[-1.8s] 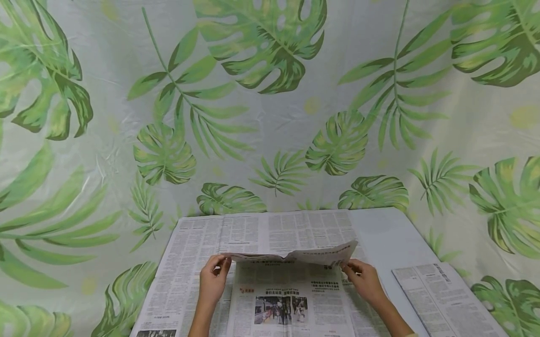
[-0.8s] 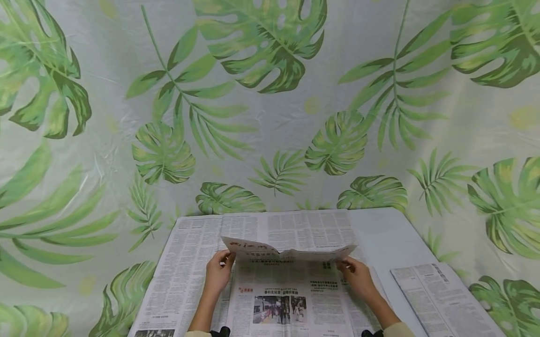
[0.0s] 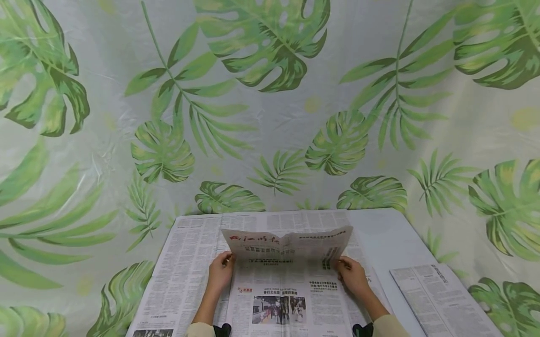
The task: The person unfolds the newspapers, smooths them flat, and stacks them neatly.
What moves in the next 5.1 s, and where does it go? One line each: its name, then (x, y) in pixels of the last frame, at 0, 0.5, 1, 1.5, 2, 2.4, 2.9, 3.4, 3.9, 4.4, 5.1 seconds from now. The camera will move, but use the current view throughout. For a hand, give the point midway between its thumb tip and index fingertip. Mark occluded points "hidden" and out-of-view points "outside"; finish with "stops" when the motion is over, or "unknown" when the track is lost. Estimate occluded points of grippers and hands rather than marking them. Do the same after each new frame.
left hand: (239, 253) (240, 254) (240, 255) (242, 256) (241, 256) (242, 257) (241, 256) (241, 257) (243, 260) stops
right hand: (338, 259) (339, 258) (338, 259) (339, 260) (339, 261) (339, 261) (339, 261) (339, 262) (339, 260) (337, 261) (340, 275)

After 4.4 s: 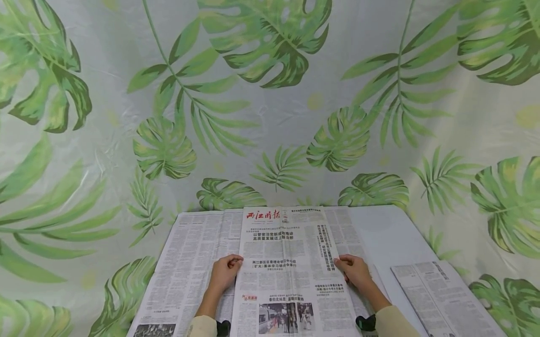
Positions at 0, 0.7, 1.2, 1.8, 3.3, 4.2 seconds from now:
left hand: (247, 258) (247, 258) (246, 259) (250, 262) (287, 272) (320, 281)
right hand: (338, 258) (341, 271) (344, 286) (344, 294) (337, 284) (328, 287)

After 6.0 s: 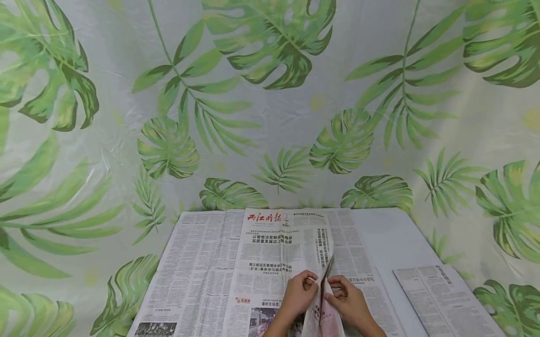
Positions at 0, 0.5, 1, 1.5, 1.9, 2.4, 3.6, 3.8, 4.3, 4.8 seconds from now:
newspaper with red masthead: (284, 271) (283, 270) (283, 270) (284, 269) (287, 268) (291, 269) (298, 270) stops
left hand: (320, 279) (322, 281) (319, 279) (314, 276) (308, 274) (302, 272) (286, 270) (284, 270) (278, 270) (272, 271)
right hand: (328, 285) (328, 290) (329, 290) (333, 288) (336, 287) (340, 286) (346, 287) (347, 286) (350, 287) (352, 288)

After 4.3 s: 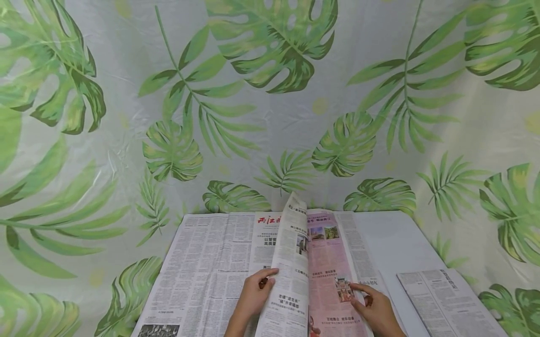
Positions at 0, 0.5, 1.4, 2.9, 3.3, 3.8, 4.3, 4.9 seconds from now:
newspaper with red masthead: (303, 272) (305, 272) (305, 272) (297, 274) (291, 274) (286, 274) (283, 275) (280, 274)
left hand: (281, 273) (274, 274) (264, 277) (243, 283) (233, 286) (222, 287) (213, 289) (198, 292)
right hand: (353, 290) (355, 291) (360, 291) (366, 293) (368, 294) (370, 295) (374, 296) (377, 296)

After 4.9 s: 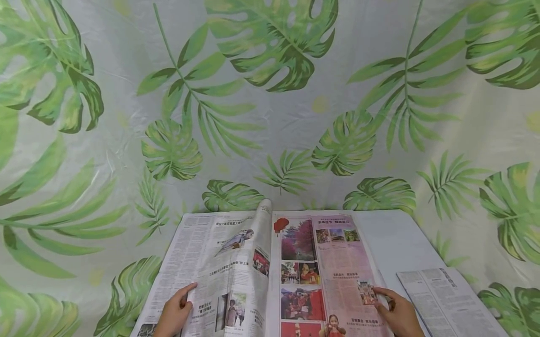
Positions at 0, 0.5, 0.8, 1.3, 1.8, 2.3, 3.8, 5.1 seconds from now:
left hand: (197, 291) (186, 290) (180, 294) (170, 297) (167, 298) (166, 298) (166, 303) (176, 304)
right hand: (377, 295) (379, 294) (380, 293) (381, 292) (379, 290) (380, 290) (396, 295) unknown

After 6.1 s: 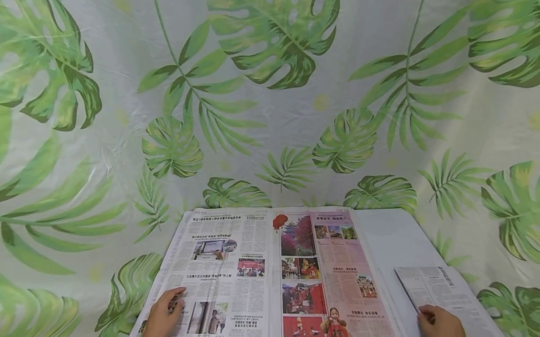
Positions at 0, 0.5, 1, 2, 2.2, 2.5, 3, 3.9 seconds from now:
folded black-and-white newspaper: (445, 303) (439, 294) (426, 286) (378, 262) (365, 258) (353, 257) (341, 262) (327, 276)
left hand: (190, 293) (194, 291) (202, 289) (213, 285) (219, 283) (230, 279) (242, 275) (268, 275)
right hand: (420, 313) (414, 293) (399, 277) (363, 254) (356, 252) (344, 249) (322, 255) (306, 267)

